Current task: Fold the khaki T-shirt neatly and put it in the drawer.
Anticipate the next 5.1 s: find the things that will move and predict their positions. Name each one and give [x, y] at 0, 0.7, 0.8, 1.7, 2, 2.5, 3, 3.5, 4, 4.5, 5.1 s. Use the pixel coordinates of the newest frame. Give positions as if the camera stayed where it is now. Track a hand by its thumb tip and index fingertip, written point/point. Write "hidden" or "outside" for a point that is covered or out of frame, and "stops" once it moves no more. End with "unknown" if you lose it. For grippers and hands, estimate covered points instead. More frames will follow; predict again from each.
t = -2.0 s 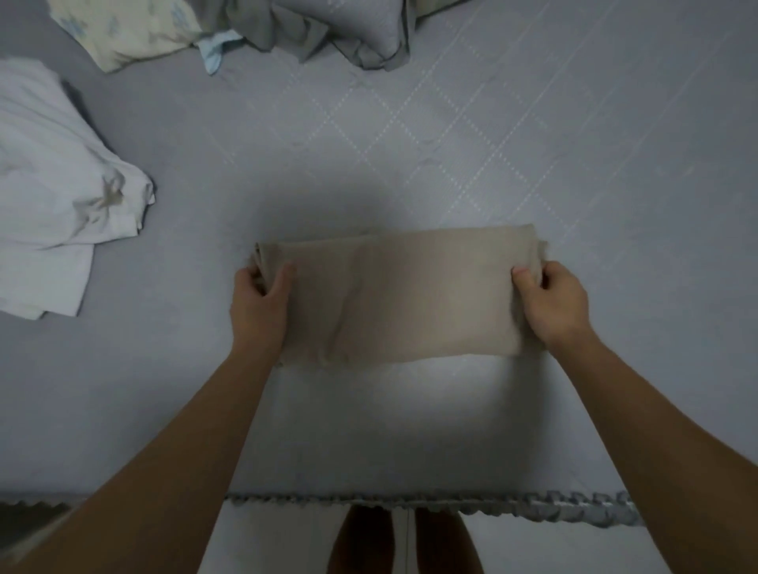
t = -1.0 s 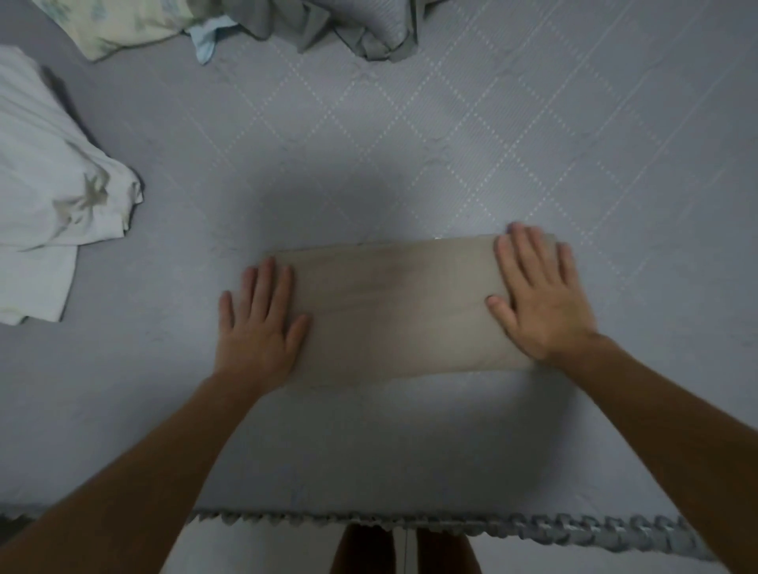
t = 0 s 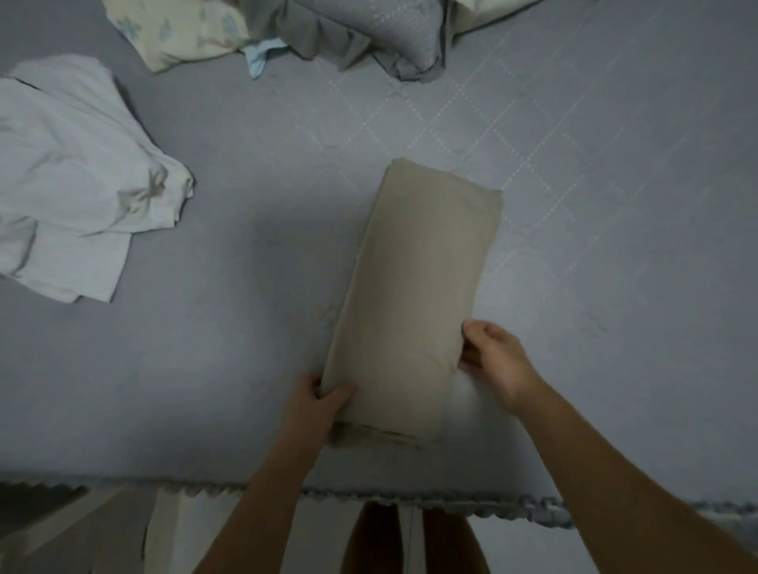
khaki T-shirt: [412, 303] [423, 353] [426, 366] [436, 310] [434, 315] [435, 317] [435, 315] [430, 339] outside hidden hidden
left hand: [353, 385]/[337, 380] [378, 465]/[383, 452] [380, 486]/[391, 470] [397, 280]/[376, 298] [405, 296]/[387, 302] [395, 286]/[376, 274] [417, 280]/[406, 236] [411, 338]/[402, 346] outside/[671, 513] unknown
right hand: [462, 325]/[456, 337] [466, 446]/[472, 434] [473, 464]/[492, 425] [494, 279]/[492, 303] [493, 287]/[491, 308] [484, 302]/[499, 298] [466, 292]/[509, 264] [479, 344]/[468, 354] outside unknown

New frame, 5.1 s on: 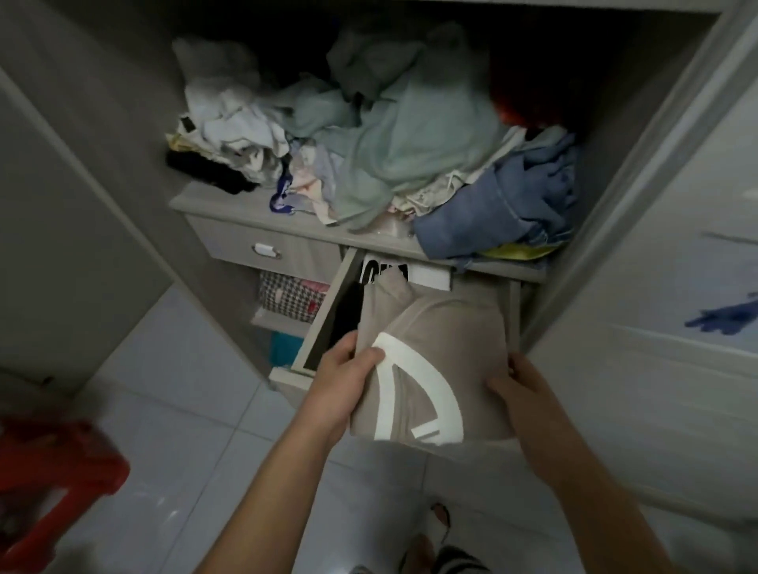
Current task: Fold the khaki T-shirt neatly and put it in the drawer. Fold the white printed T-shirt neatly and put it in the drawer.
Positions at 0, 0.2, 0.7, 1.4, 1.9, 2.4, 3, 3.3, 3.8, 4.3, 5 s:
khaki T-shirt: [431, 365] [438, 342] [394, 337] [390, 343] [406, 362] [377, 353] [381, 353] [379, 350] [379, 350] hidden hidden
left hand: [384, 353]/[391, 336] [396, 327]/[403, 322] [379, 325]/[380, 290] [395, 333]/[399, 281] [414, 332]/[408, 321] [396, 319]/[399, 306] [383, 326]/[396, 307] [392, 320]/[400, 295] [509, 433]/[529, 405] outside unknown
right hand: [485, 379]/[478, 363] [484, 361]/[480, 344] [424, 351]/[421, 347] [426, 347]/[425, 344] [438, 350]/[441, 361] [416, 343]/[423, 352] [412, 350]/[422, 361] [423, 338]/[437, 336] [624, 553]/[667, 526] unknown

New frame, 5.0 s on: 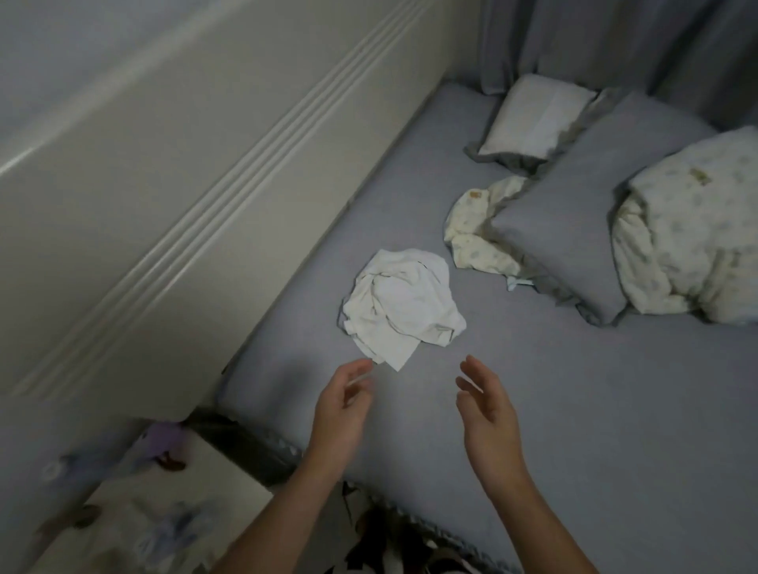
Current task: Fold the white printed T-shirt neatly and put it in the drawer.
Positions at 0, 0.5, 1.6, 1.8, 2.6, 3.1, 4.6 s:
white printed T-shirt: [403, 305] [409, 300] [494, 392] [526, 417] [604, 503] [621, 517] outside
left hand: [367, 392]/[373, 366] [421, 304]/[413, 282] [541, 428]/[533, 423] [600, 470]/[585, 467] [657, 459]/[661, 434] [592, 436]/[585, 423] outside
right hand: [461, 396]/[464, 361] [452, 323]/[459, 310] [610, 425]/[613, 412] [669, 469]/[675, 455] [707, 506]/[705, 510] outside outside

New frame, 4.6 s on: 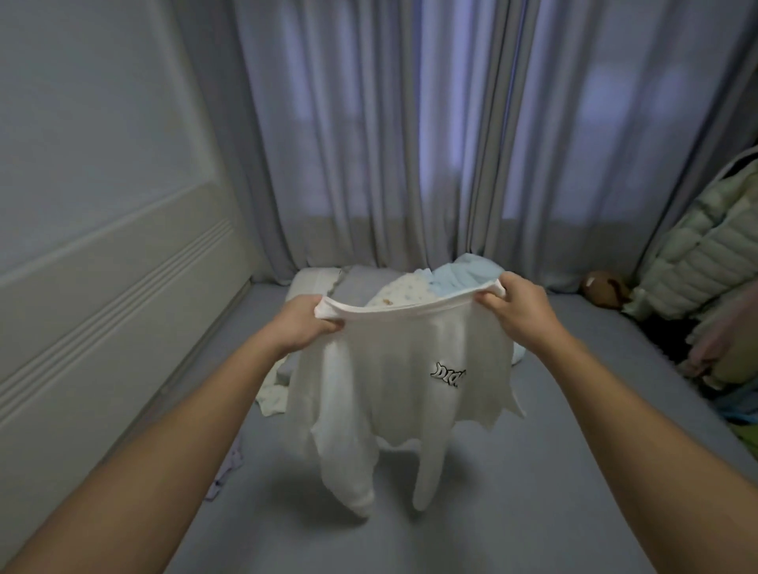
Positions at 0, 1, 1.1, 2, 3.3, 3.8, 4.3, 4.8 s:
white printed T-shirt: [400, 385] [391, 561] [392, 564] [389, 541] [389, 432] [379, 328] [363, 425] [381, 541]
left hand: [341, 328]/[339, 320] outside outside [329, 566]/[326, 565] [297, 302]/[292, 314] [289, 242]/[282, 260] [260, 354]/[245, 373] [304, 362]/[293, 380]
right hand: [477, 294]/[506, 302] outside outside outside [491, 299]/[488, 304] [488, 245]/[497, 260] [476, 350]/[481, 360] [463, 371]/[465, 383]

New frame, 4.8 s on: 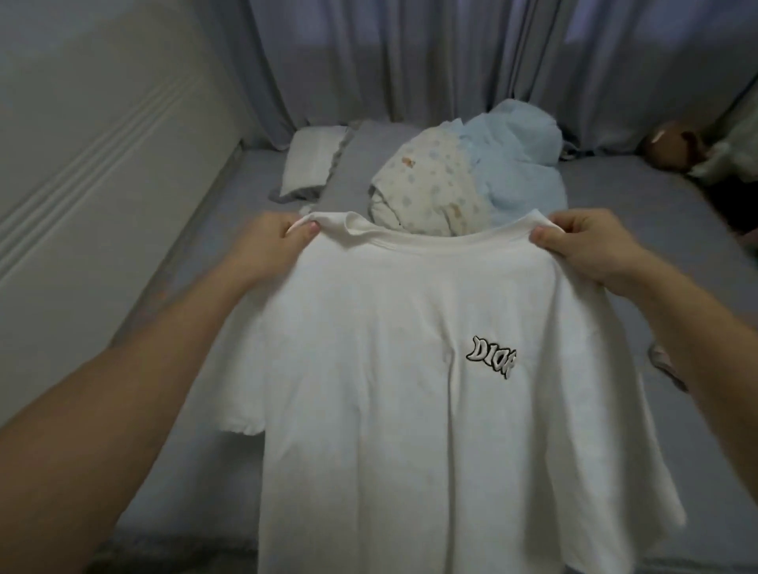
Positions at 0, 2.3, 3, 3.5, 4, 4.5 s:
left hand: [315, 223]/[302, 247] [345, 356]/[330, 342] [429, 377]/[432, 351] [468, 385]/[465, 359] [386, 467]/[376, 435] [324, 519]/[301, 513]
right hand: [530, 232]/[532, 246] [539, 373]/[556, 377] [546, 380]/[562, 388] [564, 404]/[563, 412] [512, 484]/[511, 496] [499, 571]/outside

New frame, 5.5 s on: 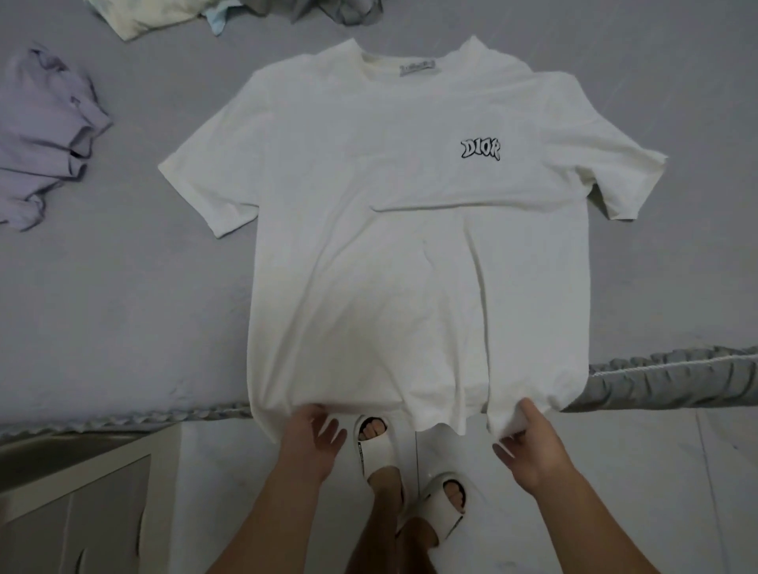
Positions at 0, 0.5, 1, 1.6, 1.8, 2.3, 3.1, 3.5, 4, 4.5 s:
white printed T-shirt: [420, 239] [424, 262] [426, 246] [421, 244] [420, 234] [410, 222] [410, 222] [403, 226] [417, 212] [403, 225]
left hand: [327, 413]/[331, 406] [290, 439]/[286, 433] [288, 266]/[248, 243] [298, 85]/[290, 80] [286, 60]/[280, 64] [350, 93]/[351, 69] [431, 132]/[421, 102] [439, 144]/[424, 112] [477, 206]/[477, 163] [446, 146]/[417, 138]
right hand: [514, 402]/[507, 408] [572, 431]/[575, 430] [525, 256]/[543, 248] [530, 97]/[541, 86] [540, 81]/[550, 83] [433, 87]/[444, 55] [503, 136]/[520, 103] [638, 130]/[654, 130] [641, 120]/[641, 117] [527, 135]/[531, 122]

